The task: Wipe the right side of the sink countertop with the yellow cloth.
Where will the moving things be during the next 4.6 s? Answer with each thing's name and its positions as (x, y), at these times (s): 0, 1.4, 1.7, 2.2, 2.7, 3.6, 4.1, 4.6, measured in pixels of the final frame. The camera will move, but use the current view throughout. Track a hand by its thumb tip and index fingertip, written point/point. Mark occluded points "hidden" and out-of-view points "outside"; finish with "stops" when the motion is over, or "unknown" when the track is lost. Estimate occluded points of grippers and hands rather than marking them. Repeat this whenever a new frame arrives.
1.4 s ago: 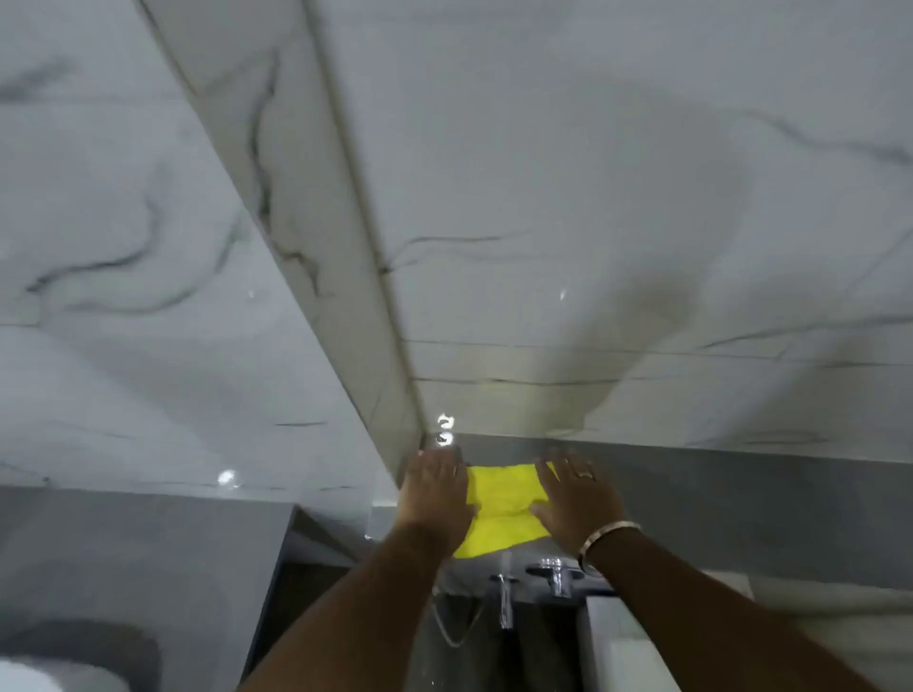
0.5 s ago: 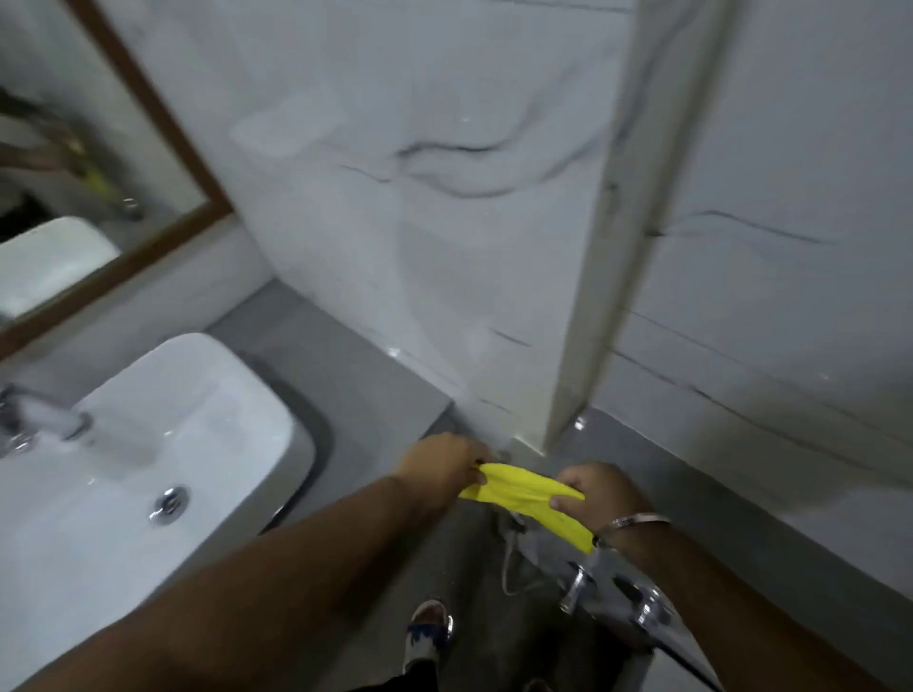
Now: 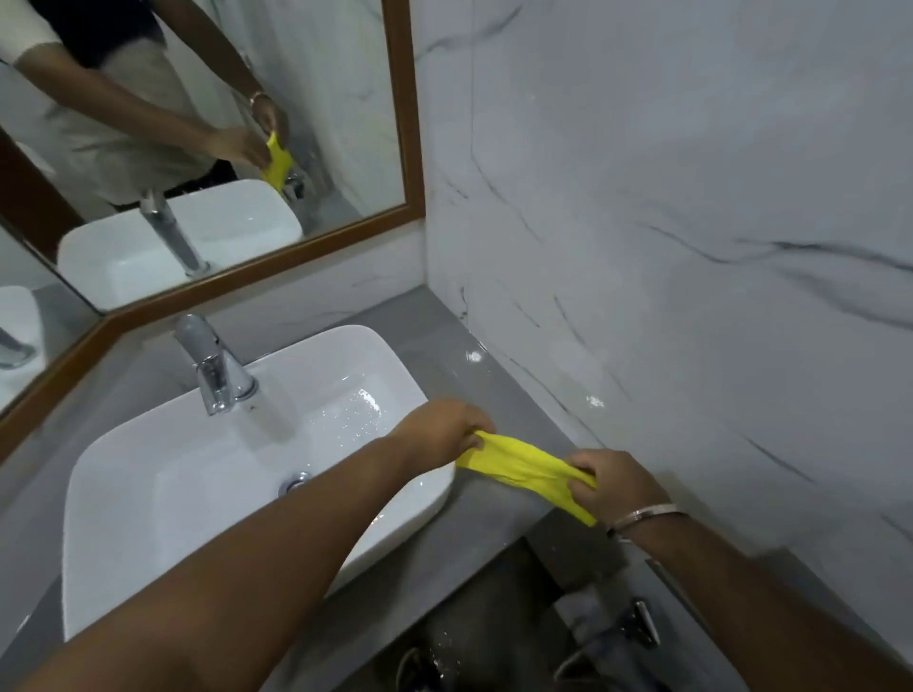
yellow cloth: (528, 469) (463, 348) (422, 351) (449, 356) (464, 389) (472, 428) (494, 484) (504, 479)
left hand: (478, 439)/(488, 431) (428, 372)/(398, 328) (430, 380)/(399, 330) (431, 378)/(401, 331) (434, 392)/(420, 342) (433, 397)/(439, 358) (434, 393)/(438, 362) (437, 396)/(439, 367)
right hand: (570, 483)/(561, 471) (459, 362)/(459, 345) (427, 373)/(414, 359) (444, 365)/(443, 341) (449, 416)/(443, 385) (463, 442)/(457, 424) (494, 511)/(471, 472) (505, 500)/(480, 469)

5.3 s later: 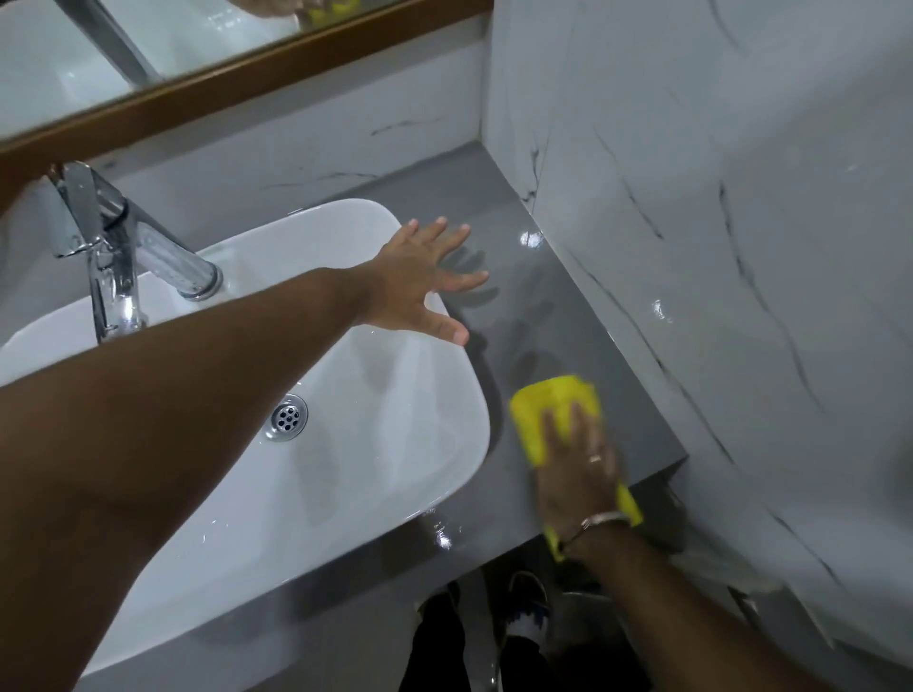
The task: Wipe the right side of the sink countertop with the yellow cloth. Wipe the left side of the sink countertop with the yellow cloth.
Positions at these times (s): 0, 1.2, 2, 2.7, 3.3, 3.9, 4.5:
yellow cloth: (568, 445) (254, 655) (295, 636) outside outside outside outside
left hand: (468, 339)/(480, 274) (103, 605)/(104, 523) (90, 613)/(89, 523) (95, 604)/(94, 526) outside outside/(6, 669) outside/(73, 637)
right hand: (527, 485)/(522, 428) outside/(248, 639) (338, 604)/(345, 547) outside/(183, 672) (83, 649)/(139, 545) outside/(54, 573) outside/(51, 572)

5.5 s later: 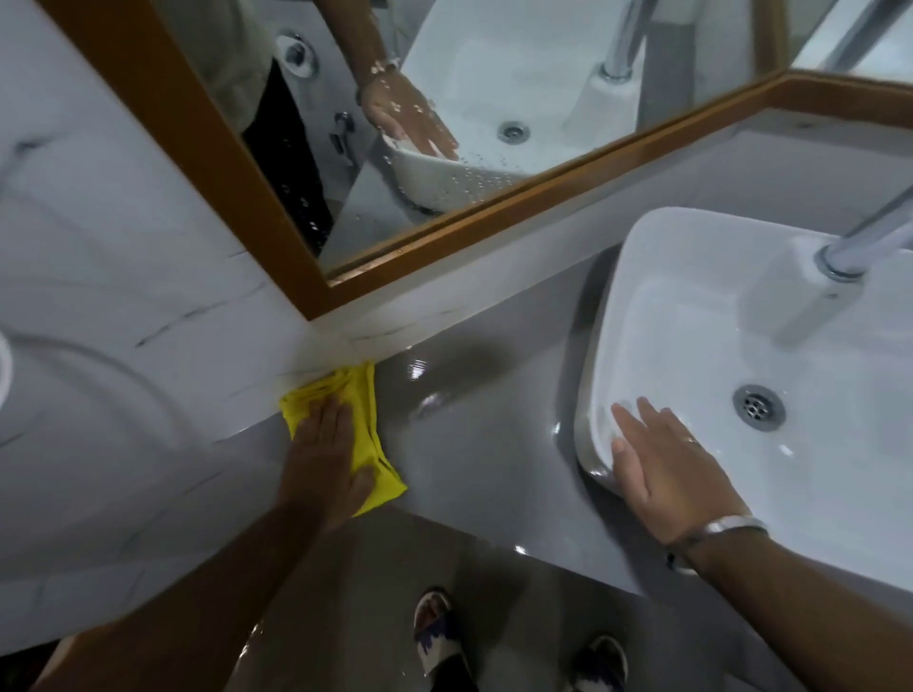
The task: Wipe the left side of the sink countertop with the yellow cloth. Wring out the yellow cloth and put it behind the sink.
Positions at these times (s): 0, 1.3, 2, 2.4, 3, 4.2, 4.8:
yellow cloth: (345, 437) (580, 546) outside outside outside outside (906, 430)
left hand: (362, 467)/(337, 412) (690, 441)/(700, 363) (686, 445)/(703, 382) (686, 445)/(691, 381) (687, 453)/(707, 400) outside (804, 379)/(810, 384)
right hand: (619, 438)/(615, 405) (631, 587)/(618, 550) outside outside outside/(906, 631) outside (874, 473)/(882, 470)

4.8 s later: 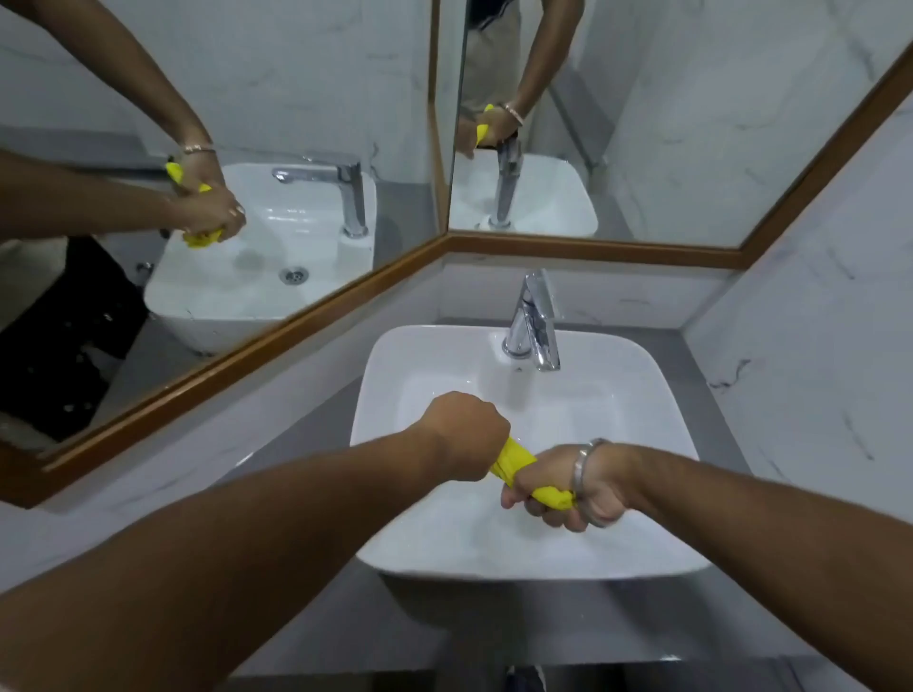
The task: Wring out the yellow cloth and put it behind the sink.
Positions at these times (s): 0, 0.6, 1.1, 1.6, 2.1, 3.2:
yellow cloth: (516, 465) (518, 496) (519, 480) (534, 465) (802, 642) outside
left hand: (474, 442)/(479, 445) (548, 499)/(533, 500) (523, 492)/(504, 486) (502, 444)/(492, 433) (731, 592)/(743, 532) outside
right hand: (509, 501)/(513, 497) (534, 456)/(527, 456) (549, 495)/(539, 464) (572, 454)/(585, 456) (832, 656)/(858, 654) outside

